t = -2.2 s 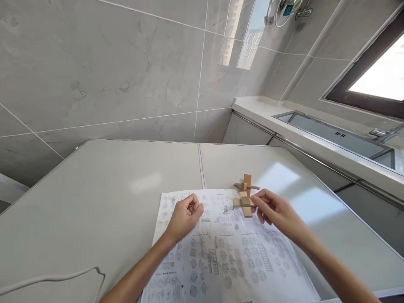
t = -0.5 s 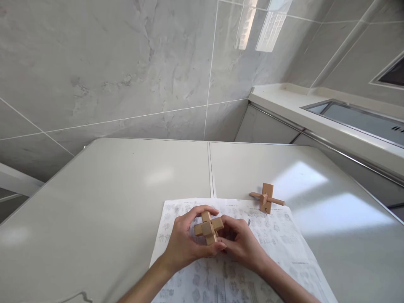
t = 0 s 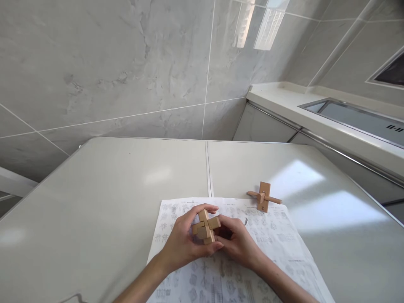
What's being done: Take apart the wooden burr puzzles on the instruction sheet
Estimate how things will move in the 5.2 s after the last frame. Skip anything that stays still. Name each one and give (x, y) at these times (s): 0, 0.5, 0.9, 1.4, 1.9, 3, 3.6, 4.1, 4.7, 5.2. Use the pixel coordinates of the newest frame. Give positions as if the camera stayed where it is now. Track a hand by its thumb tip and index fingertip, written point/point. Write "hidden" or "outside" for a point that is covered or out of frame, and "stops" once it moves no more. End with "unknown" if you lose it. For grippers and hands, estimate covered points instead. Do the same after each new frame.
light notched wooden bar: (208, 226) (211, 223) (212, 218) (208, 215) (210, 221) (204, 235) (189, 217) (180, 202) (175, 199) (175, 199)
light notched wooden bar: (206, 226) (205, 225) (193, 211) (187, 201) (192, 206) (200, 243) (185, 222) (177, 208) (170, 204) (170, 204)
light notched wooden bar: (203, 231) (200, 229) (185, 213) (199, 239) (199, 239) (196, 253) (184, 230) (179, 215) (169, 208) (169, 208)
flat brown notched wooden plate: (261, 198) (261, 198) (261, 198) (261, 198) (261, 198) (261, 198) (261, 198) (261, 198) (261, 198) (249, 207)
left hand: (222, 247)/(217, 211) (221, 242)/(215, 210) (203, 213)/(202, 199) (189, 197)/(195, 194) (200, 206)/(191, 194) (204, 249)/(200, 218) (194, 220)/(191, 206) (189, 205)/(185, 189) (221, 195)/(221, 196) (216, 197)/(218, 198)
right hand: (208, 237)/(213, 238) (205, 240)/(203, 222) (210, 223)/(209, 223) (212, 220)/(210, 217) (211, 223)/(209, 220) (208, 228)/(206, 234) (210, 228)/(204, 230) (213, 222)/(209, 230) (247, 190)/(234, 199) (253, 192)/(253, 196)

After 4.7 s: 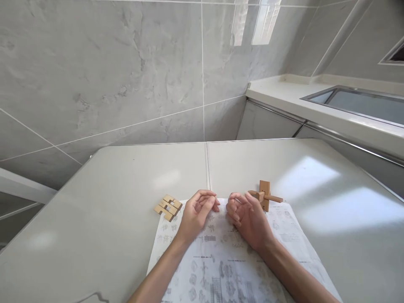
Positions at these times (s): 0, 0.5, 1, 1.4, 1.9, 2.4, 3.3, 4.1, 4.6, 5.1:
flat brown notched wooden plate: (261, 197) (248, 207) (232, 218) (227, 225) (210, 210) (215, 211) (218, 215) (177, 183) (184, 195) (184, 201)
flat brown wooden plate marked C: (264, 194) (260, 189) (232, 208) (226, 216) (211, 205) (215, 206) (211, 211) (205, 219) (213, 210) (212, 211)
flat brown slotted wooden plate: (268, 197) (269, 198) (235, 213) (230, 221) (214, 206) (218, 208) (215, 217) (210, 224) (215, 213) (215, 215)
left hand: (215, 197)/(217, 198) (211, 198)/(214, 199) (222, 216)/(221, 194) (229, 239)/(233, 211) (214, 215)/(217, 194) (223, 219)/(223, 199) (225, 240)/(224, 200) (175, 187)/(179, 173) (193, 202)/(181, 189) (190, 205)/(182, 195)
right hand: (242, 190)/(230, 200) (249, 192)/(249, 196) (224, 233)/(226, 240) (217, 242)/(230, 254) (214, 219)/(221, 245) (214, 219)/(226, 247) (210, 229)/(224, 255) (204, 236)/(219, 253) (210, 225)/(225, 252) (210, 227)/(224, 254)

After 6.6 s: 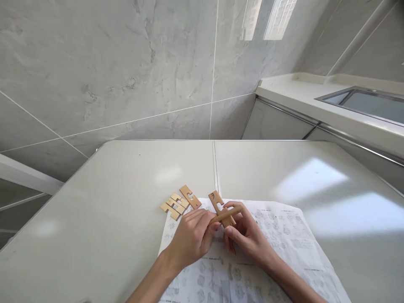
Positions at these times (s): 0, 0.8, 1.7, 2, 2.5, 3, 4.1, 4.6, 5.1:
flat brown wooden plate marked C: (222, 210) (226, 209) (224, 219) (222, 216) (226, 218) (226, 218) (228, 218) (218, 205) (218, 215)
flat brown slotted wooden plate: (226, 215) (230, 214) (237, 225) (237, 219) (243, 221) (244, 220) (246, 219) (242, 215) (233, 217)
left hand: (217, 222)/(217, 231) (204, 213)/(208, 202) (214, 219)/(229, 209) (211, 218)/(227, 206) (214, 218)/(228, 210) (215, 220)/(229, 211) (212, 218)/(228, 210) (212, 214)/(218, 203) (214, 219)/(219, 215)
right hand: (224, 225)/(222, 214) (234, 212)/(226, 207) (239, 215)/(234, 218) (237, 216)/(228, 211) (242, 215)/(231, 210) (243, 218)/(234, 211) (243, 217)/(237, 211) (237, 210)/(235, 198) (233, 212)/(232, 201)

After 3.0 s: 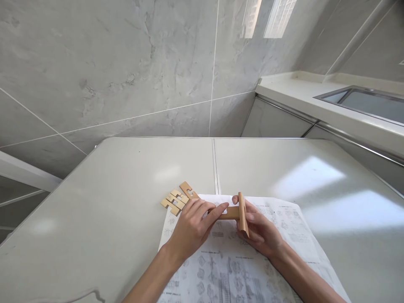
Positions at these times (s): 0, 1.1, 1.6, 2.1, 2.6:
flat brown wooden plate marked C: (225, 213) (228, 212) (217, 201) (217, 210) (220, 216)
flat brown slotted wooden plate: (243, 215) (245, 213) (241, 210) (232, 212) (231, 215)
left hand: (214, 215)/(229, 206) (211, 213)/(227, 205) (211, 209)/(217, 198) (214, 214)/(219, 210) (215, 217)/(220, 215)
right hand: (242, 212)/(234, 206) (242, 212)/(236, 206) (236, 205)/(234, 194) (232, 208)/(231, 197) (232, 209)/(229, 199)

